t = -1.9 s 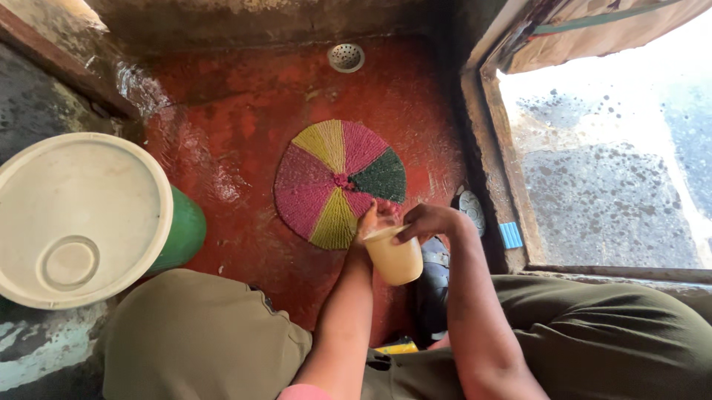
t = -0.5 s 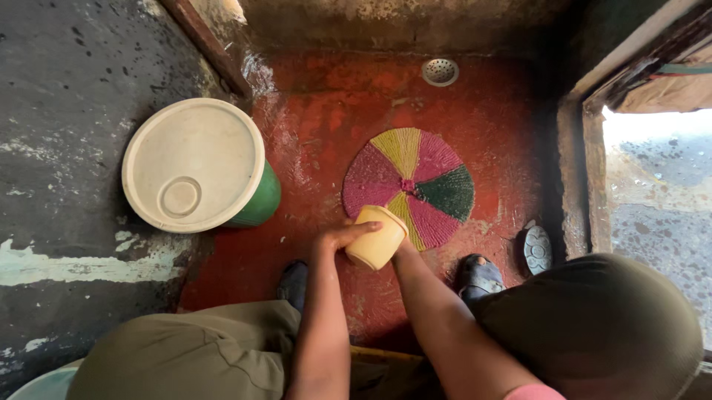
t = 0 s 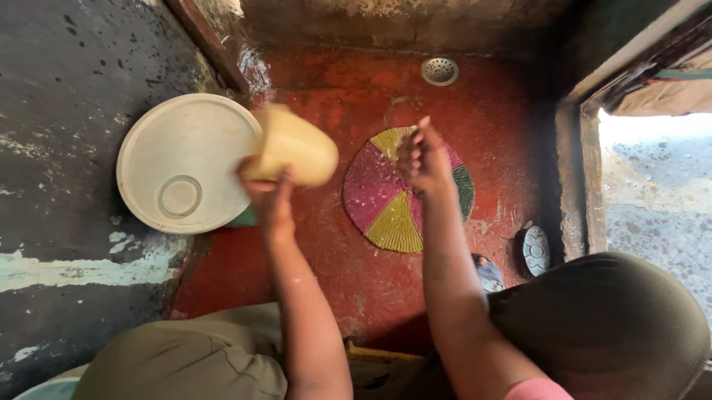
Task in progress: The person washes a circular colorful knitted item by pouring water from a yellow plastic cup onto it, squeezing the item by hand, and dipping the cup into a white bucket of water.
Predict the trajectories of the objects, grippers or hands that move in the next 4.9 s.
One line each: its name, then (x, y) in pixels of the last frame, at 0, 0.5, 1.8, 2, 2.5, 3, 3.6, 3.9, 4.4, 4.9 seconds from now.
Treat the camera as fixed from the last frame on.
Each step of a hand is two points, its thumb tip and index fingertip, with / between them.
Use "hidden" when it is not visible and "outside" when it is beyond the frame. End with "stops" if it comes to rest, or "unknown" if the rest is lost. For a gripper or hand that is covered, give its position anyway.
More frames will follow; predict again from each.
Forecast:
yellow plastic cup: (294, 148) (176, 166) stops
round multicolored knitted mat: (403, 189) (407, 190) (408, 168) (416, 166) (417, 202) (392, 196) (389, 195) (396, 196) (395, 194) (386, 208)
left hand: (288, 170)/(255, 157) (218, 166)/(167, 173) (370, 196)/(357, 188) (386, 211)/(363, 191) (424, 243)/(388, 185) (353, 191)/(366, 193) (363, 193)/(378, 184) (376, 193)/(394, 186) (378, 196)/(356, 165) (365, 176)/(375, 164)
right hand: (420, 126)/(421, 145) (448, 207)/(443, 206) (427, 152)/(430, 140) (429, 142)/(434, 133) (425, 161)/(430, 149) (444, 179)/(443, 169) (412, 196)/(415, 191) (408, 203)/(408, 182) (392, 199)/(395, 178) (375, 189)/(379, 181)

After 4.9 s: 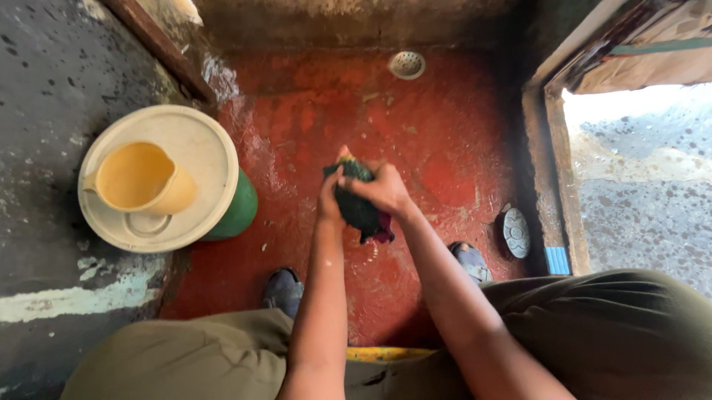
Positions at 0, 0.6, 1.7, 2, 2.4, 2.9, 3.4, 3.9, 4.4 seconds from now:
round multicolored knitted mat: (360, 201) (367, 194) (392, 184) (394, 196) (386, 195) (379, 192) (364, 194) (369, 123) (363, 144)
left hand: (338, 170)/(347, 158) (339, 163)/(352, 159) (391, 181)/(384, 145) (377, 159)/(374, 168) (359, 166)/(358, 178) (341, 157)/(352, 168) (338, 155)/(333, 159) (360, 48)/(338, 54) (336, 90)/(306, 57)
right hand: (345, 183)/(350, 175) (360, 160)/(375, 138) (395, 148)/(395, 135) (394, 151)/(393, 157) (392, 156)/(392, 162) (384, 150)/(384, 146) (352, 191)/(358, 153) (375, 82)/(381, 90) (397, 48)/(403, 41)

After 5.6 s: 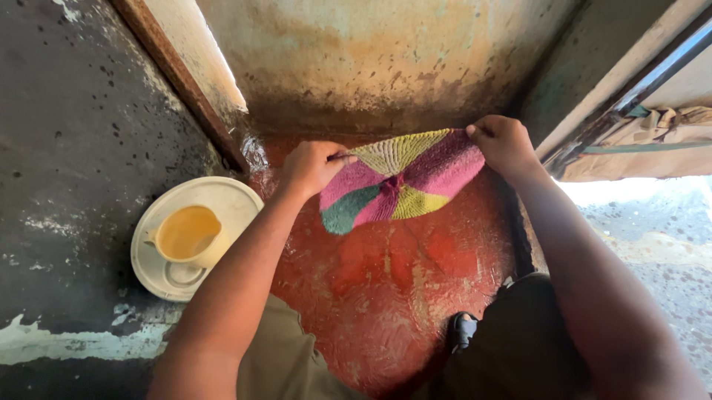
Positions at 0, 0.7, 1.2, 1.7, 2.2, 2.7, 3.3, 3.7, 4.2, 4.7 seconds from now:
yellow plastic cup: (191, 234) (191, 234) (191, 234) (191, 234) (191, 234) (191, 234) (154, 226) outside outside outside
round multicolored knitted mat: (394, 182) (400, 227) (418, 174) (381, 225) stops
left hand: (356, 160)/(346, 154) (355, 193)/(349, 182) (354, 203)/(354, 194) (326, 217)/(325, 196) (254, 221)/(253, 196) (166, 242)/(162, 215) (147, 248)/(124, 238) outside outside outside
right hand: (469, 131)/(476, 134) (474, 164)/(478, 175) (499, 187)/(492, 191) (475, 213)/(469, 190) (426, 154)/(419, 163) (383, 192)/(377, 192) (358, 229)/(358, 226) (343, 225)/(341, 227) (314, 245)/(316, 245) (324, 251)/(328, 247)

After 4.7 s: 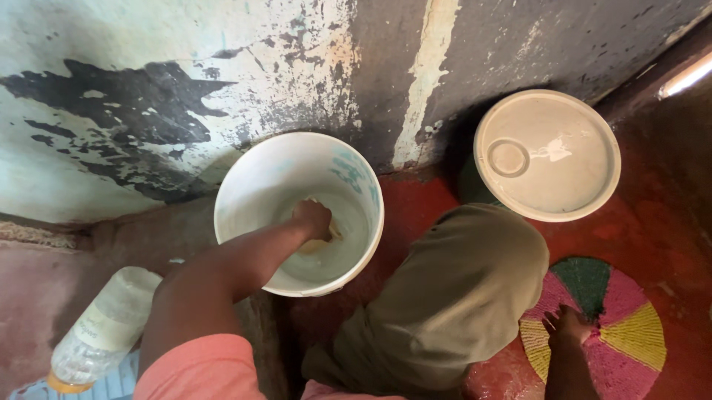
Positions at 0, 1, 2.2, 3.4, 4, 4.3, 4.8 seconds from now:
yellow plastic cup: (316, 231) (367, 151) (585, 384) outside (672, 277) (605, 175) (599, 179)
left hand: (329, 243)/(319, 222) (350, 184)/(332, 162) (599, 389)/(586, 354) outside/(586, 378) (643, 295)/(623, 276) (603, 213)/(596, 208) (582, 218)/(591, 189)
right hand: (561, 299)/(562, 299) (604, 323)/(595, 318) (587, 340)/(579, 344) (584, 371)/(578, 373) outside/(709, 396) outside outside

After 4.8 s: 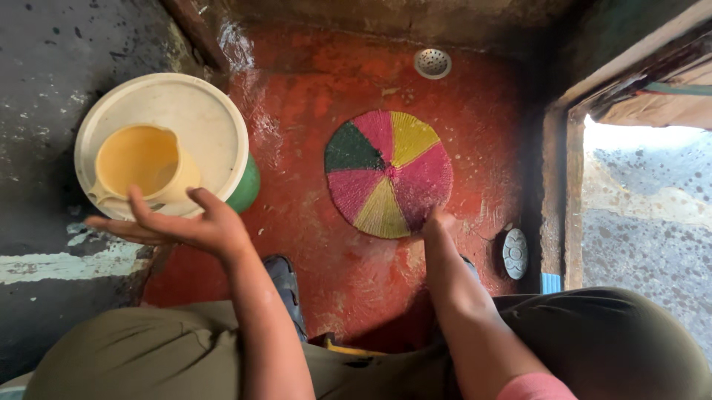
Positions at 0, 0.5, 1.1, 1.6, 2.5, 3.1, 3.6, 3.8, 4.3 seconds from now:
round multicolored knitted mat: (389, 173) (388, 169) (410, 143) (425, 180) (428, 180) (409, 210) (405, 162) (387, 187) (387, 187)
left hand: (196, 192)/(140, 186) (365, 222)/(356, 209) (366, 211)/(358, 203) (372, 186)/(366, 175) (374, 189)/(374, 181) (371, 184)/(367, 173) (372, 209)/(368, 197) (363, 206)/(353, 187) (372, 203)/(362, 163)
right hand: (439, 202)/(434, 205) (426, 171)/(426, 172) (445, 115)/(448, 121) (471, 159)/(474, 159) (494, 171)/(500, 163) (494, 181)/(480, 163) (500, 176)/(490, 170) (483, 164)/(475, 161) (425, 131)/(424, 123)

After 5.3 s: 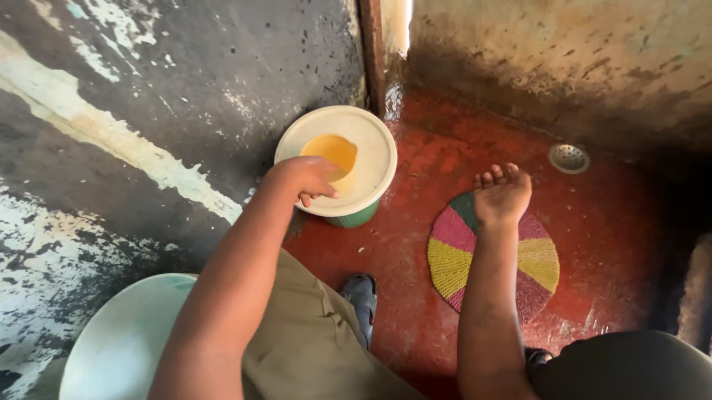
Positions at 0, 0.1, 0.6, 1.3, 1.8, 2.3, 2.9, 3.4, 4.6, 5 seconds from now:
yellow plastic cup: (330, 159) (331, 156) (270, 150) (181, 333) (211, 374) (201, 330) (210, 153) (477, 234) (435, 239) (455, 319)
left hand: (335, 197)/(326, 183) (330, 187)/(321, 180) (277, 173)/(235, 156) (196, 351)/(179, 338) (232, 368)/(215, 349) (210, 353)/(190, 339) (241, 187)/(199, 169) (482, 257)/(461, 242) (440, 261)/(424, 241) (458, 317)/(456, 298)
right hand: (517, 172)/(509, 171) (506, 167)/(498, 167) (463, 166)/(453, 167) (442, 178)/(436, 182) (452, 178)/(444, 179) (481, 184)/(474, 182) (519, 187)/(511, 183) (529, 240)/(518, 235) (618, 232)/(591, 234) (519, 293)/(509, 292)

